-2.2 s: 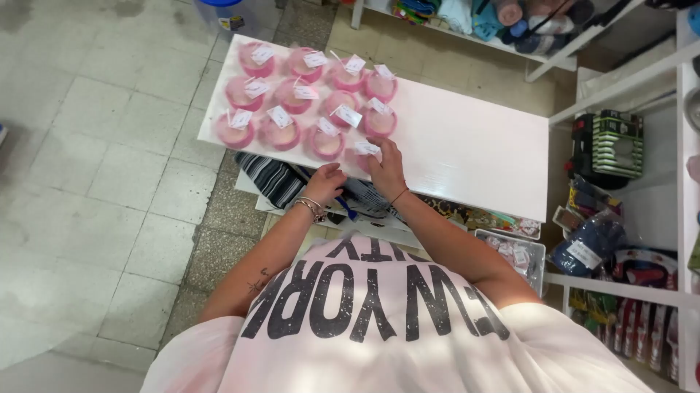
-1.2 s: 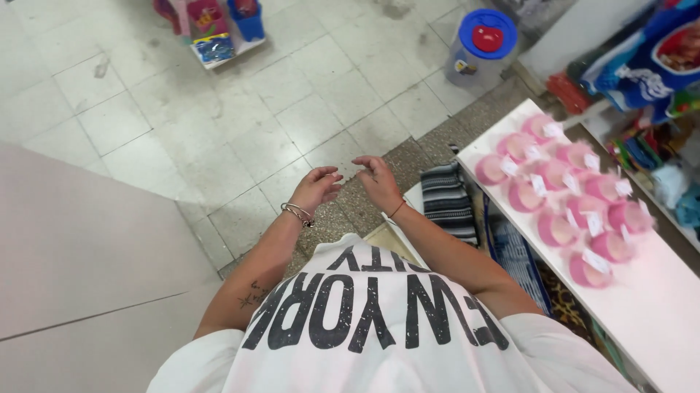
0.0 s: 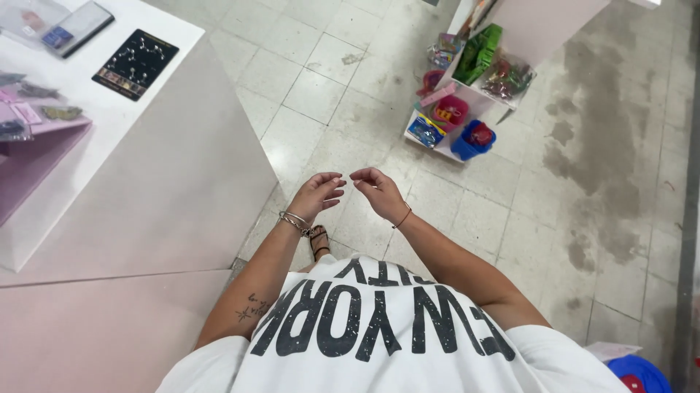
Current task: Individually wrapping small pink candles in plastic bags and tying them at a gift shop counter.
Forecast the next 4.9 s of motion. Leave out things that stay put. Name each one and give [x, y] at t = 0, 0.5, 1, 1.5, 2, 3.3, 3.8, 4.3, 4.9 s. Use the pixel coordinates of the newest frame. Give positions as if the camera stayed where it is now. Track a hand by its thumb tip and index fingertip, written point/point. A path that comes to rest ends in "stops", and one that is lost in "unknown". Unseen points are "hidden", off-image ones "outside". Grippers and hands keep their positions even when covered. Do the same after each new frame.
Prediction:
left hand: [339, 179]/[339, 175] [324, 53]/[325, 56] outside outside outside outside outside outside outside
right hand: [354, 182]/[352, 174] [337, 60]/[336, 58] outside outside outside outside outside outside outside

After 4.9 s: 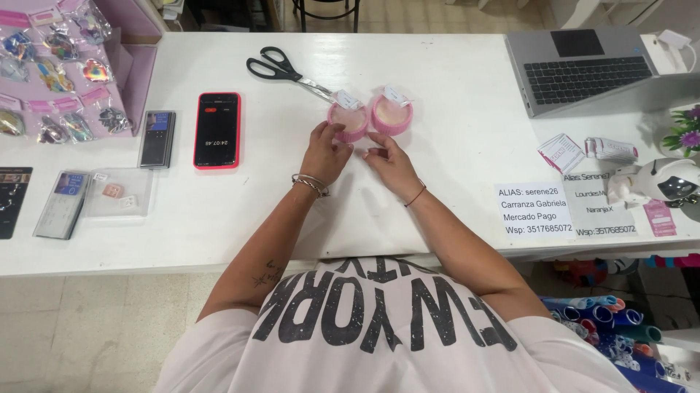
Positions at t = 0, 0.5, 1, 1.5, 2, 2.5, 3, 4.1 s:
pink wrapped candle with tag: [348, 120] [331, 147] [327, 158] [329, 173] [308, 206] [227, 313] outside outside
left hand: [350, 146]/[342, 128] [324, 167]/[315, 152] [315, 173]/[302, 154] [305, 180]/[304, 162] [285, 230]/[276, 211] [199, 368]/[186, 345] outside outside
right hand: [364, 155]/[370, 136] [351, 162]/[357, 142] [343, 176]/[346, 161] [345, 187]/[346, 172] [316, 222]/[319, 201] [230, 335]/[227, 307] outside outside

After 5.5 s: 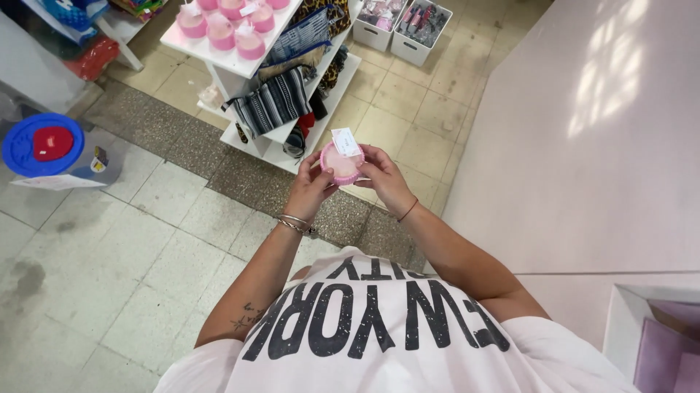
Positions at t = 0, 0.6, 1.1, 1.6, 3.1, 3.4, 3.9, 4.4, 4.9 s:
pink wrapped candle with tag: [342, 162] [362, 26] outside outside outside outside outside hidden hidden
left hand: [331, 170]/[319, 152] [352, 27]/[344, 18] outside outside outside outside [372, 80]/[361, 93] [369, 157]/[359, 171] [347, 285]/[341, 302]
right hand: [358, 164]/[359, 146] [375, 23]/[377, 17] outside outside outside outside [351, 66]/[341, 76] [346, 159]/[340, 171] [321, 287]/[318, 301]

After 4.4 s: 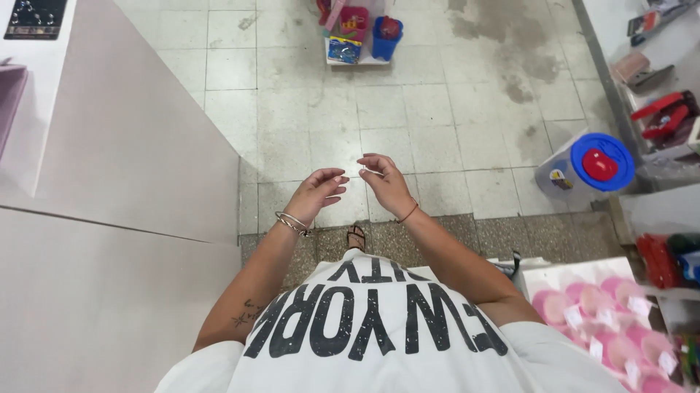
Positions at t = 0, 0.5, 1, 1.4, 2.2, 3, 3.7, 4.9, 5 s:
left hand: [340, 178]/[342, 171] [296, 44]/[295, 43] outside outside outside outside outside outside outside
right hand: [361, 170]/[360, 160] [316, 44]/[313, 38] outside outside outside outside outside outside outside

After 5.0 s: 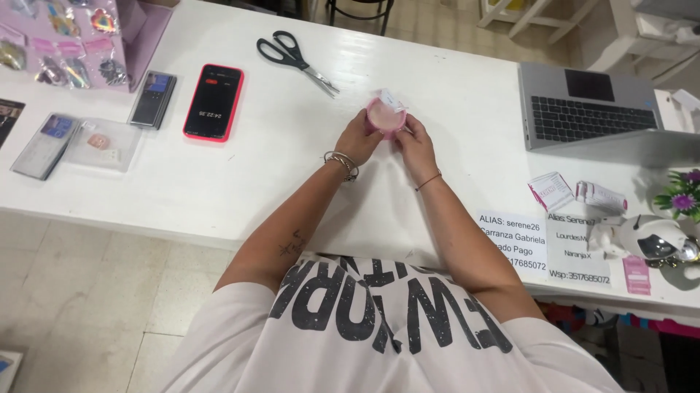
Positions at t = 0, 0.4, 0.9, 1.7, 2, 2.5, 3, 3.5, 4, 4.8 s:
pink wrapped candle with tag: [386, 116] [375, 134] [317, 176] outside outside outside outside outside outside outside
left hand: [388, 131]/[369, 109] [374, 148]/[358, 133] [308, 188]/[290, 174] outside outside outside outside outside outside outside
right hand: [395, 129]/[404, 115] [385, 144]/[395, 124] [332, 177]/[335, 157] outside outside outside outside outside outside outside

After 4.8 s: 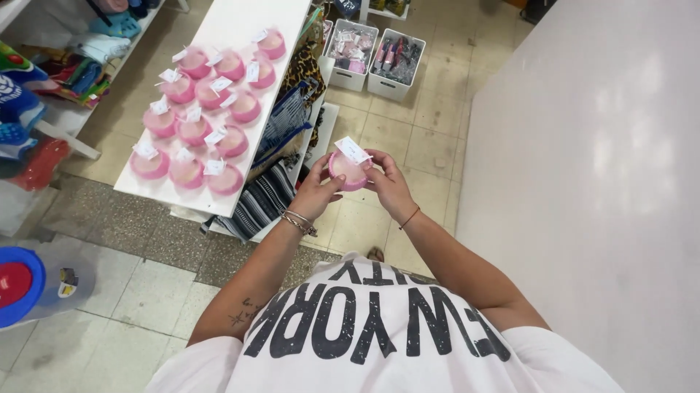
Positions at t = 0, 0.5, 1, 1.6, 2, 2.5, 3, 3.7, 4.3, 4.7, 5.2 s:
pink wrapped candle with tag: [350, 168] [341, 51] [264, 3] [231, 15] [234, 29] [239, 28] [239, 28] hidden hidden hidden hidden
left hand: [343, 175]/[329, 153] [350, 62]/[320, 52] [276, 13]/[250, 14] [236, 13]/[221, 28] [239, 19]/[229, 42] [227, 7]/[215, 21] outside outside outside outside outside
right hand: [366, 166]/[366, 151] [351, 49]/[347, 39] outside [239, 17]/[233, 15] [241, 29]/[234, 30] [246, 4]/[239, 4] outside outside outside outside outside

